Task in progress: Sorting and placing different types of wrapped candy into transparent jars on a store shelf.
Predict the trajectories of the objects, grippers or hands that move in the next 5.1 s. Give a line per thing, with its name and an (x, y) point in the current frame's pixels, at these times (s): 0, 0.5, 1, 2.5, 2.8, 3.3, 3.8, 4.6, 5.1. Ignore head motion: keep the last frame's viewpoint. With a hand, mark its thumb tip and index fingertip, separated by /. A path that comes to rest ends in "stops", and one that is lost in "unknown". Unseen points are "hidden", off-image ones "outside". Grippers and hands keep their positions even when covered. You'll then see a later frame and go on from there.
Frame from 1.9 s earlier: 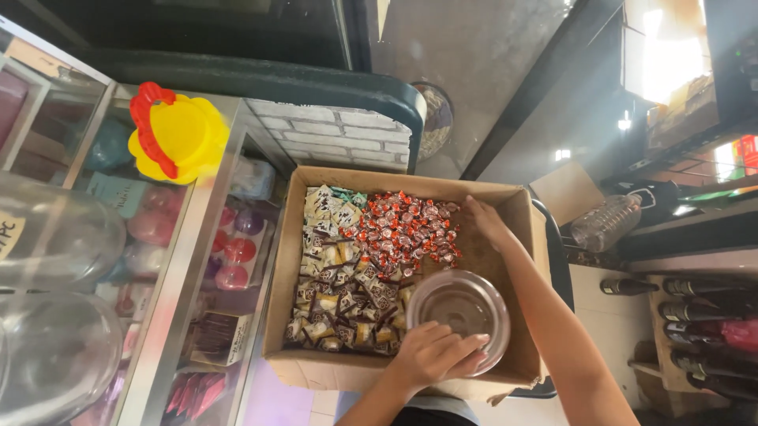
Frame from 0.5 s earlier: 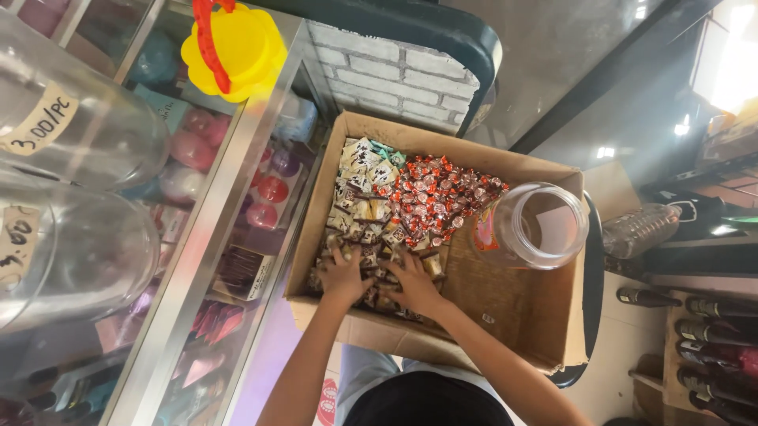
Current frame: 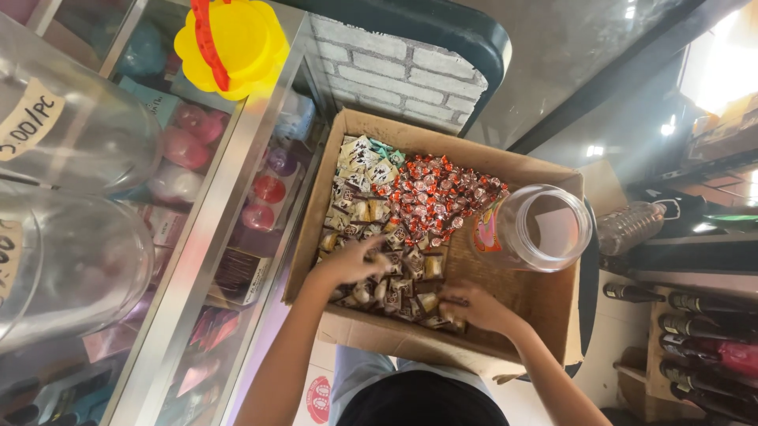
pile of brown and gold wrapped candies: (388, 275) (383, 277) (384, 284) (409, 293) (408, 292) (409, 291) (408, 295) (411, 284) (407, 288)
left hand: (392, 269)/(385, 237) (368, 241)/(381, 217) (423, 307)/(414, 277) (357, 264)/(365, 238) (363, 278)/(369, 249) (355, 265)/(358, 258) (353, 258)/(354, 249) (344, 217)/(342, 190) (358, 282)/(348, 259)
right hand: (441, 310)/(438, 300) (388, 284)/(381, 250) (430, 318)/(428, 310) (422, 284)/(417, 257) (418, 280)/(410, 253) (433, 280)/(420, 257) (423, 259)/(422, 253) (419, 258)/(411, 241) (393, 215)/(399, 193)

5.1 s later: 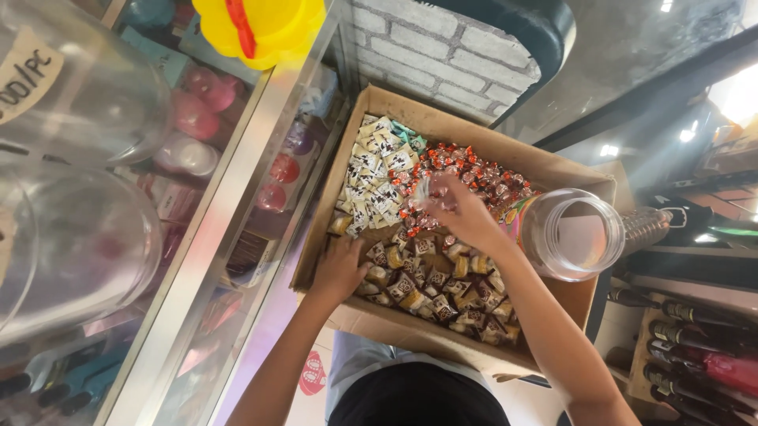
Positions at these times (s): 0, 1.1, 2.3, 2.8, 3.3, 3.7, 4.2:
pile of brown and gold wrapped candies: (434, 286) (438, 275) (459, 273) (468, 293) (466, 296) (467, 293) (471, 305)
left hand: (372, 269)/(363, 244) (352, 227)/(349, 216) (417, 302)/(411, 273) (433, 288)/(438, 270) (435, 294)/(434, 284) (434, 272)/(451, 263) (483, 225)/(485, 200)
right hand: (426, 206)/(434, 183) (465, 327)/(455, 316) (457, 326)/(448, 321) (521, 316)/(526, 296) (497, 331)/(504, 302) (501, 329)/(509, 307) (501, 328)/(509, 309)

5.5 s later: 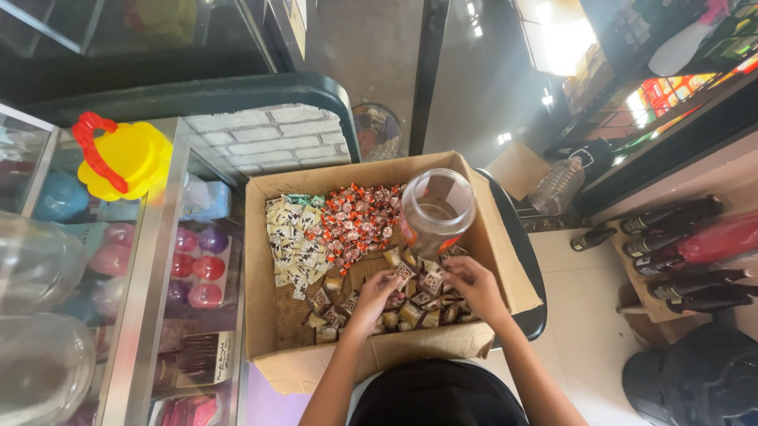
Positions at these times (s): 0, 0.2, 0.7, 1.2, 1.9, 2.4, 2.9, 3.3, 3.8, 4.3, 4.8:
brown and gold wrapped candy: (431, 282) (458, 228) hidden hidden hidden hidden hidden hidden hidden hidden hidden
brown and gold wrapped candy: (403, 276) (402, 276) (420, 211) hidden hidden hidden hidden hidden hidden hidden hidden
brown and gold wrapped candy: hidden hidden hidden hidden hidden (389, 259) (404, 238) (445, 196) hidden hidden hidden
left hand: (399, 278)/(399, 273) (398, 281)/(398, 274) (418, 222)/(411, 212) (403, 209)/(399, 197) (394, 280)/(394, 258) (394, 263)/(386, 254) (397, 244)/(391, 238) (440, 202)/(428, 188) (392, 255)/(391, 246) (392, 271)/(395, 253) (395, 266)/(382, 249)
right hand: (446, 278)/(445, 264) (479, 230)/(477, 215) (459, 250)/(454, 244) (437, 284)/(438, 262) (438, 306)/(429, 288) (438, 279)/(438, 265) (470, 216)/(474, 201) (459, 273)/(455, 268) (440, 271)/(437, 260) (436, 281)/(428, 260) (436, 272)/(434, 271)

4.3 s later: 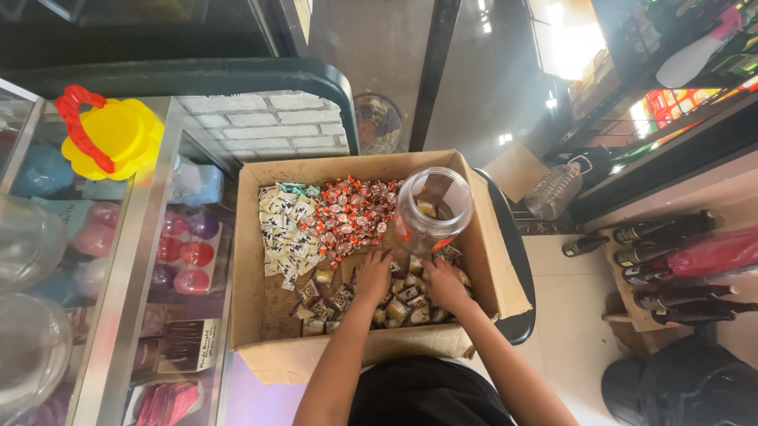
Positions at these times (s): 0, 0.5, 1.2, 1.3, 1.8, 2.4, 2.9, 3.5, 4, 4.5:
brown and gold wrapped candy: hidden (417, 267) (445, 201) (434, 209) hidden hidden hidden hidden hidden hidden
brown and gold wrapped candy: hidden (382, 262) (384, 251) (382, 240) (432, 208) (440, 217) hidden hidden hidden hidden
brown and gold wrapped candy: hidden hidden hidden hidden hidden hidden (421, 281) (429, 259) hidden hidden
brown and gold wrapped candy: hidden hidden hidden hidden hidden hidden hidden (412, 292) (402, 235) (435, 200)
left hand: (387, 271)/(391, 253) (390, 267)/(378, 248) (383, 253)/(376, 245) (377, 246)/(369, 238) (425, 204)/(421, 193) (437, 186)/(436, 183) (415, 212)/(408, 202) (417, 301)/(409, 290) (396, 243)/(390, 235) (429, 204)/(418, 187)
right hand: (431, 284)/(423, 262) (431, 275)/(429, 274) (463, 209)/(474, 191) (470, 214)/(477, 201) (461, 262)/(458, 255) (441, 265)/(437, 260) (432, 290)/(432, 282) (446, 257)/(445, 251) (470, 224)/(476, 208) (458, 265)/(455, 259)

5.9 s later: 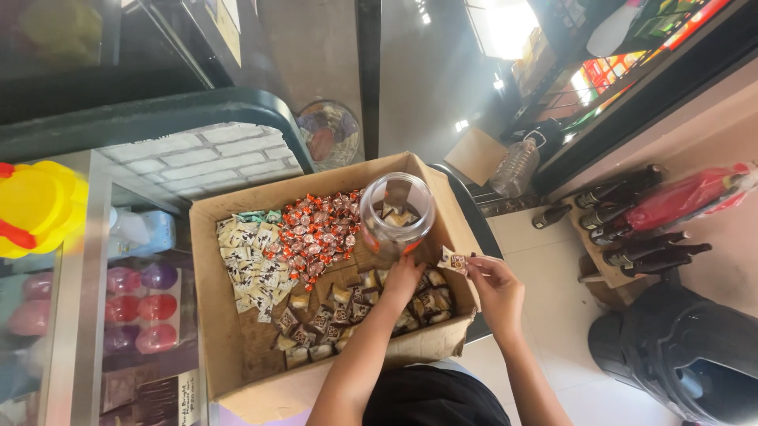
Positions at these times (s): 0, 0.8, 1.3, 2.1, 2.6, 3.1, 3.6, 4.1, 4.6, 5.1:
brown and gold wrapped candy: hidden (384, 248) (398, 203) hidden hidden hidden hidden hidden hidden hidden
brown and gold wrapped candy: hidden hidden hidden hidden (424, 283) (426, 232) hidden hidden hidden hidden
brown and gold wrapped candy: hidden hidden hidden hidden (401, 282) (381, 271) (374, 239) hidden hidden hidden
left hand: (413, 273)/(421, 263) (403, 253)/(385, 236) (406, 205)/(403, 188) (415, 297)/(411, 278) (406, 286)/(398, 273) (377, 270)/(372, 267) (367, 242)/(362, 241) (401, 200)/(388, 191) (365, 260)/(362, 249) (351, 296)/(359, 272)
right hand: (472, 267)/(470, 260) (446, 232)/(440, 225) (437, 264)/(431, 260) (432, 284)/(429, 276) (430, 277)/(425, 268) (437, 227)/(437, 224) (435, 210)/(432, 200) (440, 246)/(432, 238) (404, 309)/(388, 285) (400, 300)/(401, 278)

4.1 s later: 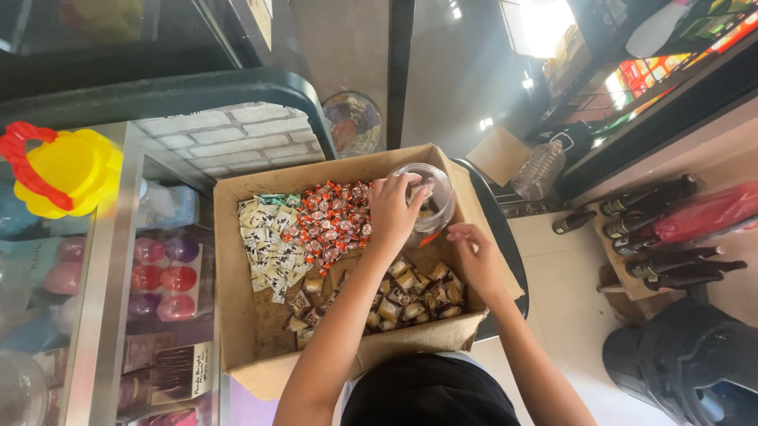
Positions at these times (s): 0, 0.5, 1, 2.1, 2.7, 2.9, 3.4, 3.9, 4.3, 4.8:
brown and gold wrapped candy: hidden hidden hidden (371, 249) (424, 183) (427, 192) hidden hidden hidden hidden
brown and gold wrapped candy: hidden hidden hidden hidden hidden hidden hidden hidden (424, 283) (435, 271)
left hand: (426, 187)/(413, 177) (382, 245)/(380, 235) (363, 281)/(373, 258) (371, 247)/(368, 249) (423, 192)/(417, 177) (430, 199)/(428, 184) (393, 239)/(396, 231) (401, 282)/(399, 260) (398, 285)/(393, 259) (388, 268)/(384, 259)
right hand: (459, 238)/(452, 229) (415, 298)/(401, 273) (413, 289)/(416, 267) (436, 200)/(437, 184) (473, 226)/(467, 221) (469, 233)/(463, 226) (434, 280)/(436, 268) (435, 289)/(428, 275) (425, 293)/(421, 277) (441, 267)/(437, 260)

